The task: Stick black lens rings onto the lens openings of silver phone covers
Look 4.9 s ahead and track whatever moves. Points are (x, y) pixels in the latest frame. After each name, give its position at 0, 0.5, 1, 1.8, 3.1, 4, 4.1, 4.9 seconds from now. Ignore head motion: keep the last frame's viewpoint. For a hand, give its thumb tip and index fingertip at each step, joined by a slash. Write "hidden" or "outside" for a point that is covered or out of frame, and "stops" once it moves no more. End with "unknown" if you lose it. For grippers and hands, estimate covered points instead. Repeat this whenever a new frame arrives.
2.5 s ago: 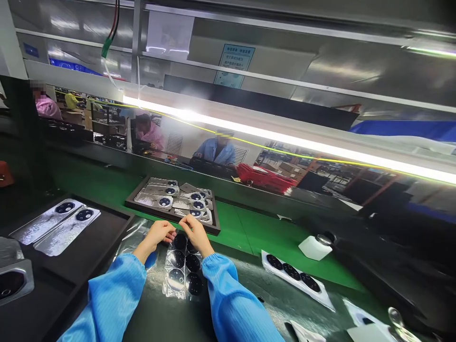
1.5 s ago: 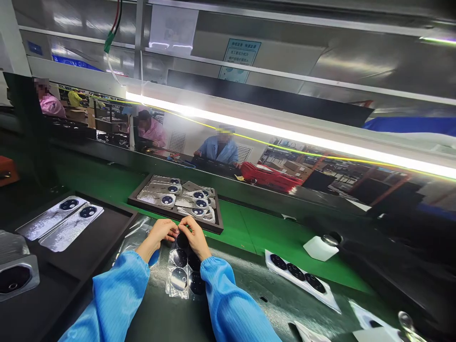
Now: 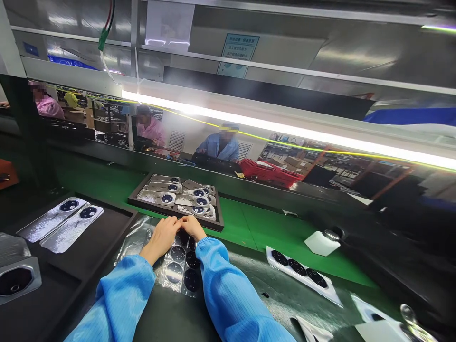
clear sheet of six black lens rings: (182, 261) (180, 260) (183, 264) (189, 258) (200, 253) stops
clear plastic protective film: (182, 261) (179, 261) (181, 263) (193, 268) outside outside (277, 335) (287, 334)
left hand: (183, 233)/(182, 226) (185, 246)/(184, 241) (187, 229)/(188, 221) (191, 238)/(197, 229) (216, 248)/(217, 242) (286, 253)/(282, 243) (287, 253)/(283, 243) (277, 241)/(271, 234)
right hand: (174, 218)/(174, 215) (178, 224)/(178, 219) (178, 238)/(178, 237) (204, 283)/(197, 281) outside (273, 313)/(265, 301) (272, 313)/(264, 302) (279, 296)/(266, 294)

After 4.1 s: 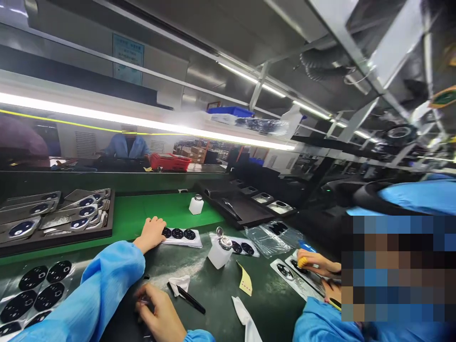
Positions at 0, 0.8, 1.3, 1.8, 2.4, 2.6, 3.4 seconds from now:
clear sheet of six black lens rings: (177, 234) (177, 234) (177, 234) (180, 233) (181, 231) (182, 230) (186, 229)
left hand: (168, 235)/(167, 227) (163, 228)/(160, 223) (165, 226)/(162, 222) (170, 229)/(168, 226) (171, 226)/(169, 221) (173, 226)/(172, 222) (184, 222)/(184, 222)
right hand: (141, 307)/(133, 302) (137, 288)/(134, 291) (138, 292)/(134, 295) (139, 295)/(134, 298) (138, 293)/(135, 297) (138, 295)/(134, 297) (137, 290)/(137, 295)

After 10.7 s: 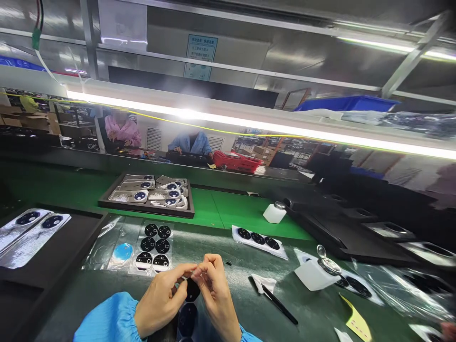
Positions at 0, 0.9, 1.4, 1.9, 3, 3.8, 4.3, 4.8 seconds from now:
clear sheet of six black lens rings: (188, 317) (188, 296) (189, 297) (190, 297) (189, 311) (198, 253) (192, 249) (190, 250)
clear plastic protective film: (207, 328) hidden hidden hidden (234, 325) (231, 319) (232, 290) (200, 263)
left hand: (185, 282)/(200, 267) (191, 288)/(193, 287) (188, 280)/(189, 282) (186, 274)/(192, 280) (188, 287)/(184, 280) (180, 228)/(180, 229) (184, 216)/(184, 217) (185, 217)/(185, 218)

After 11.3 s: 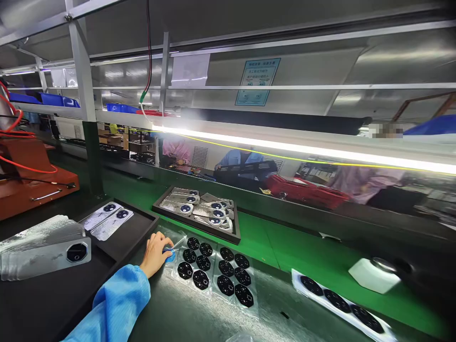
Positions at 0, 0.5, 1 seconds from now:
left hand: (172, 250)/(171, 243) (168, 264)/(176, 255) (170, 248)/(169, 245)

